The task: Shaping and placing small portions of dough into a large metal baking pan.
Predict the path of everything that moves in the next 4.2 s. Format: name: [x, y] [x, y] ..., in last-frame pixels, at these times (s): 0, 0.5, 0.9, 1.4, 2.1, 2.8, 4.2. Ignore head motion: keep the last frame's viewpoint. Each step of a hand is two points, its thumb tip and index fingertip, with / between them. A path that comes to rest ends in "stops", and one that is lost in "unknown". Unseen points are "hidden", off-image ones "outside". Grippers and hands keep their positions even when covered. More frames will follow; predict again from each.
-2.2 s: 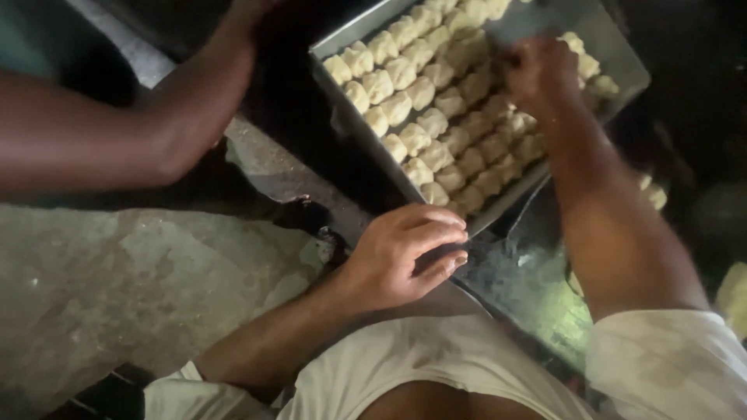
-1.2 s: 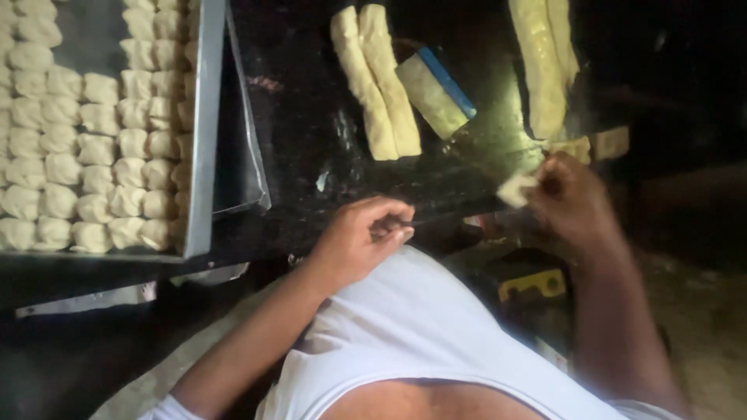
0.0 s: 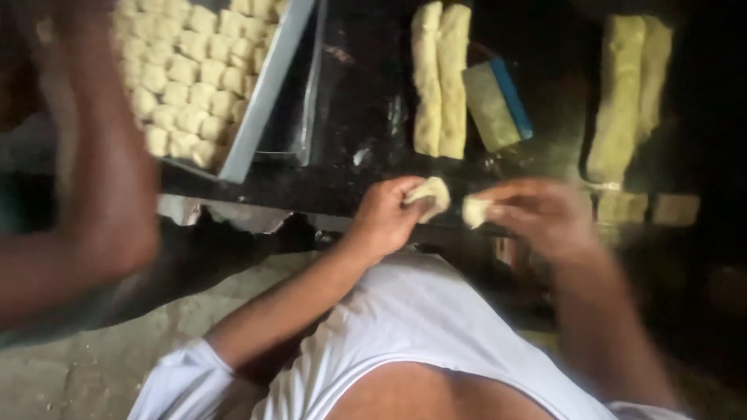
small dough piece: [430, 196] [407, 176] [395, 176] [322, 159] [209, 161] [219, 16] hidden
small dough piece: [622, 208] [622, 208] [622, 208] [622, 208] [622, 208] hidden [491, 251]
left hand: [428, 199]/[432, 182] [414, 183]/[428, 180] [387, 180]/[387, 176] [352, 173]/[364, 153] [243, 179]/[199, 109] [129, 192]/[104, 169] [459, 251]/[473, 211]
right hand: [494, 209]/[491, 194] [420, 199]/[427, 178] [414, 173]/[414, 165] [370, 172]/[366, 160] [291, 157]/[270, 137] [230, 9]/outside [511, 249]/[517, 227]

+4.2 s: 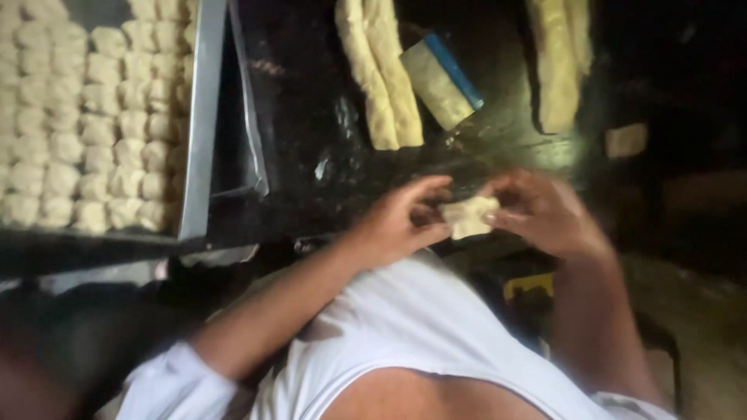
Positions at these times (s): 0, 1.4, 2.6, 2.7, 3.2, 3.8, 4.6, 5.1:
small dough piece: [469, 217] [370, 189] [288, 170] [282, 106] hidden hidden hidden hidden
small dough piece: [626, 141] [626, 141] [626, 141] hidden hidden hidden [549, 193] [424, 214]
left hand: [444, 225]/[447, 184] [353, 220]/[340, 220] [158, 222]/[101, 174] [124, 231]/[70, 196] [77, 284]/[56, 275] [86, 279]/[73, 269] [380, 242]/[387, 212] [417, 204]/[432, 198]
right hand: [489, 211]/[490, 189] [392, 140]/[395, 134] [223, 181]/[203, 175] [212, 128]/[196, 120] outside [153, 5]/outside [564, 207]/[570, 190] [434, 243]/[437, 214]

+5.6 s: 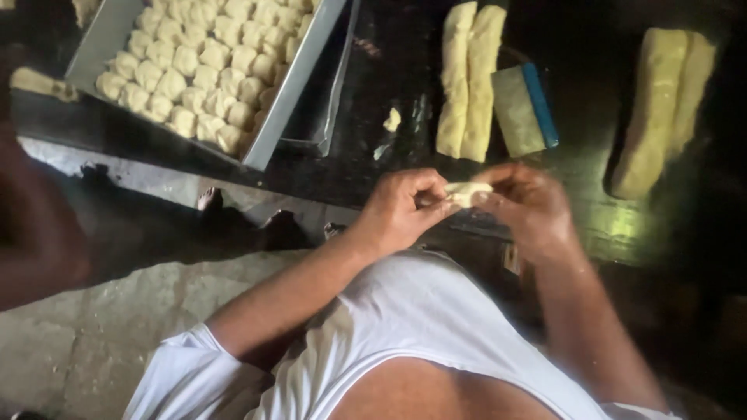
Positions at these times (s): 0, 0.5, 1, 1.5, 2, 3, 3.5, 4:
small dough piece: [467, 192] [372, 180] [328, 163] [222, 161] hidden hidden hidden hidden
long dough strip: [482, 82] [482, 82] [482, 82] [482, 82] [482, 82] [482, 82] [472, 117] [606, 208]
left hand: [456, 206]/[442, 202] [385, 196]/[372, 194] [356, 171]/[371, 151] [276, 174]/[262, 119] [145, 174]/[134, 153] [147, 194]/[151, 189] [400, 191]/[401, 145] [465, 181]/[487, 165]
right hand: [477, 199]/[478, 180] [428, 159]/[432, 134] [362, 196]/[367, 170] [306, 164]/[271, 144] outside outside [488, 151]/[501, 117] [683, 221]/[691, 220]

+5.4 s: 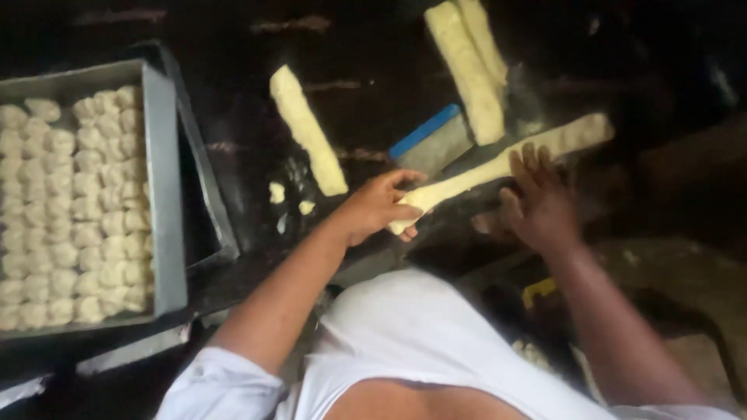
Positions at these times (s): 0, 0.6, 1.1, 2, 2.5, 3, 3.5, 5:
long dough strip: [502, 166] [489, 172] [461, 184] [394, 195] [398, 187] [404, 195] [411, 190] hidden
blue-handled dough scraper: [432, 142] [432, 142] [432, 142] [405, 140] [380, 134] [410, 135] [411, 134] [554, 139]
left hand: [420, 215]/[425, 179] [404, 211]/[399, 200] [382, 223]/[373, 204] [310, 236]/[307, 230] [328, 253]/[330, 236] [327, 247]/[322, 230] [321, 242]/[317, 228] [345, 215]/[332, 209]
right hand: [508, 193]/[516, 154] [462, 201]/[462, 175] [410, 229]/[407, 203] [406, 119]/[427, 102] [370, 110]/[374, 68] [422, 99]/[431, 74] [409, 117]/[428, 90] [566, 115]/[576, 114]

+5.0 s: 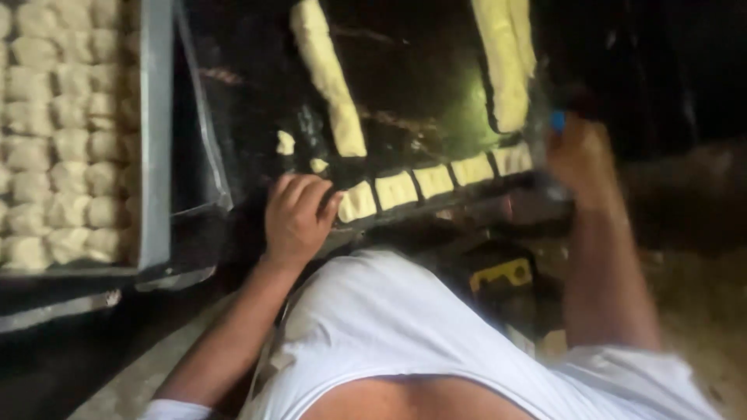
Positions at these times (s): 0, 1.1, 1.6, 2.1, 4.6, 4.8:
blue-handled dough scraper: [554, 152] [356, 53] stops
left hand: [341, 194]/[327, 185] [341, 198]/[330, 193] [342, 206]/[333, 207] [327, 216]/[317, 215] [150, 370]/[117, 369] [105, 372]/[72, 376]

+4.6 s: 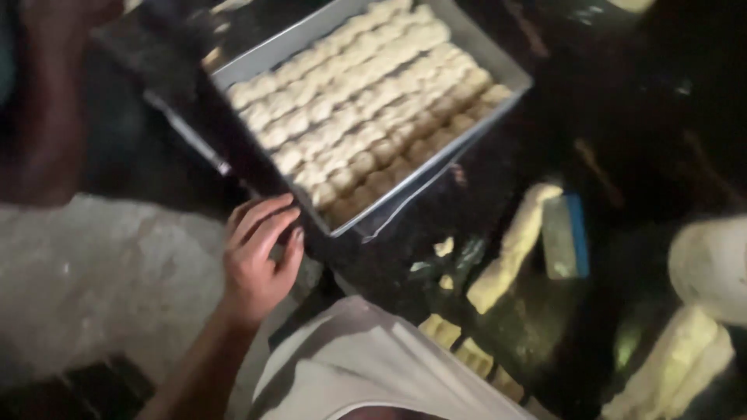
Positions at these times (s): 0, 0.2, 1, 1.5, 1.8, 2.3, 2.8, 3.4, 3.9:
left hand: [296, 227]/[296, 209] [278, 197]/[274, 181] [198, 198]/[193, 184] [197, 193]/[201, 182] [201, 204]/[204, 194] [234, 213]/[241, 209] [246, 209]/[249, 212] outside outside

